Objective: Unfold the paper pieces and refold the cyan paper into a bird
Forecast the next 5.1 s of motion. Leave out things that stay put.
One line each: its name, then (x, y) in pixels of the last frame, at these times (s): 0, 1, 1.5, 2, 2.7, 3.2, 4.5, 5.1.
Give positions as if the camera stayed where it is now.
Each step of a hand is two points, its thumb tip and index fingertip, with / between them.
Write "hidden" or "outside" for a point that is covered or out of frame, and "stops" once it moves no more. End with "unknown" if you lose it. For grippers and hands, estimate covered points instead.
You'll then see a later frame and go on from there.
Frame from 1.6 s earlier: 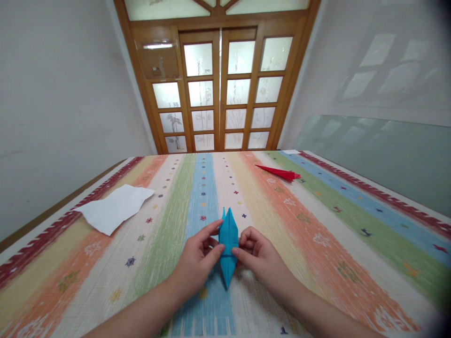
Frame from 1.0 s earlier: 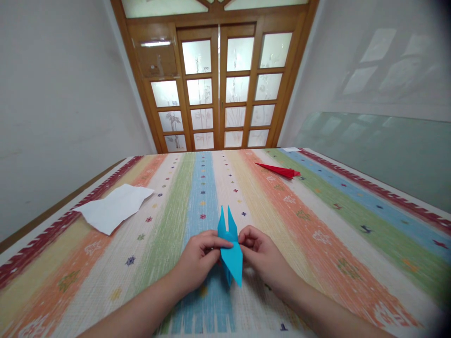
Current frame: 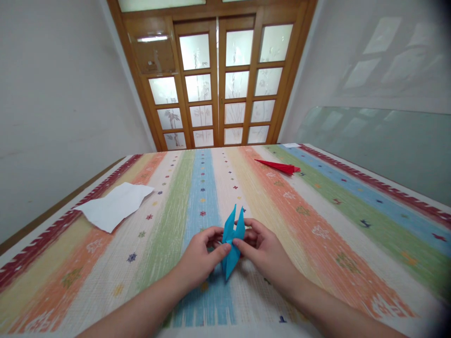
cyan origami paper bird: (233, 244) (237, 263) (235, 269) (234, 274) (237, 273) (239, 273) (241, 287) (248, 291)
left hand: (230, 243)/(230, 234) (222, 235)/(223, 226) (225, 235)/(222, 244) (221, 231)/(219, 241) (223, 234)/(222, 245) (231, 251)/(225, 256) (229, 273)/(226, 273) (214, 268)/(215, 268)
right hand: (232, 239)/(233, 227) (228, 252)/(219, 254) (225, 258)/(215, 258) (222, 267)/(214, 266) (223, 266)/(219, 264) (224, 263)/(219, 267) (228, 282)/(237, 289) (236, 288)/(249, 292)

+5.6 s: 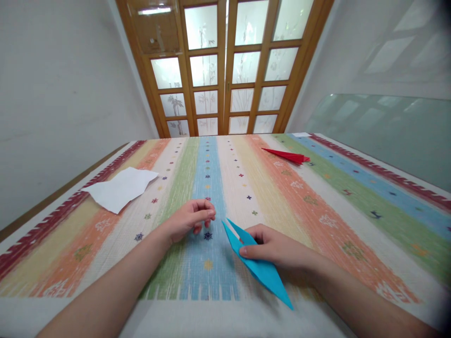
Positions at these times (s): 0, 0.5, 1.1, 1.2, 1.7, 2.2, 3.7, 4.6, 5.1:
cyan origami paper bird: (254, 260) (255, 260) (250, 254) (250, 252) (246, 252) (247, 250) (254, 259) stops
left hand: (216, 214)/(212, 216) (228, 228)/(228, 225) (225, 224)/(226, 227) (226, 227)/(228, 227) (231, 223)/(228, 223) (226, 209)/(229, 212) (238, 234)/(233, 241) (237, 229)/(235, 234) (233, 223)/(235, 229)
right hand: (239, 254)/(251, 259) (242, 248)/(249, 259) (236, 239)/(240, 249) (236, 236)/(239, 248) (234, 240)/(238, 250) (234, 236)/(237, 246) (236, 229)/(241, 240) (236, 230)/(239, 241) (236, 227)/(240, 236)

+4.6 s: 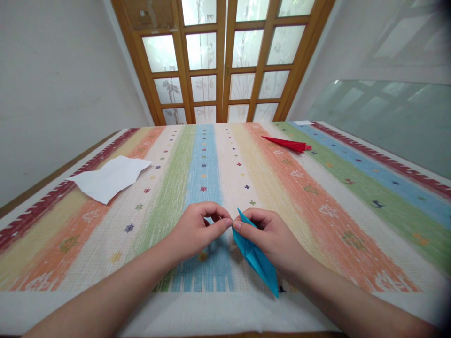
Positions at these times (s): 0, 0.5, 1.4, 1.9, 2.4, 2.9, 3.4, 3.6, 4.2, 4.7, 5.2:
cyan origami paper bird: (252, 251) (252, 251) (245, 238) (245, 237) (232, 223) (232, 231) (231, 238) (233, 240) (239, 243) (237, 243) (235, 243)
left hand: (233, 220)/(231, 225) (229, 213)/(232, 219) (226, 206)/(221, 211) (243, 237)/(242, 231) (231, 214)/(231, 215) (242, 225)/(238, 222) (243, 227)/(236, 225) (238, 220)/(226, 222) (221, 202)/(225, 197) (219, 206)/(218, 205) (218, 202)/(213, 199)
right hand: (232, 221)/(235, 232) (233, 218)/(236, 227) (237, 212)/(237, 212) (238, 214)/(239, 212) (242, 206)/(239, 202) (233, 222)/(229, 201) (230, 230)/(223, 210) (231, 230)/(225, 209) (233, 231)/(227, 225) (232, 231)/(229, 225) (228, 233)/(225, 225)

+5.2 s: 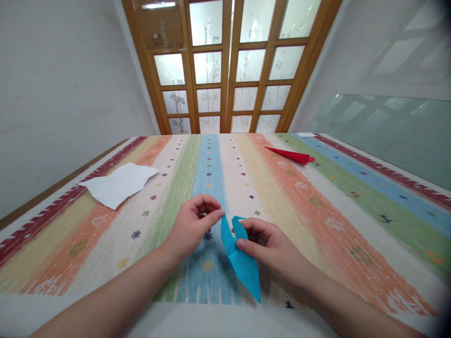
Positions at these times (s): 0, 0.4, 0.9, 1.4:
cyan origami paper bird: (241, 253) (243, 238) (248, 230) (231, 213)
left hand: (225, 212)/(219, 209) (217, 199)/(220, 202) (247, 241)/(244, 254) (225, 209)/(223, 217)
right hand: (235, 243)/(231, 235) (240, 231)/(240, 229) (247, 221)/(255, 225) (256, 211)/(254, 202)

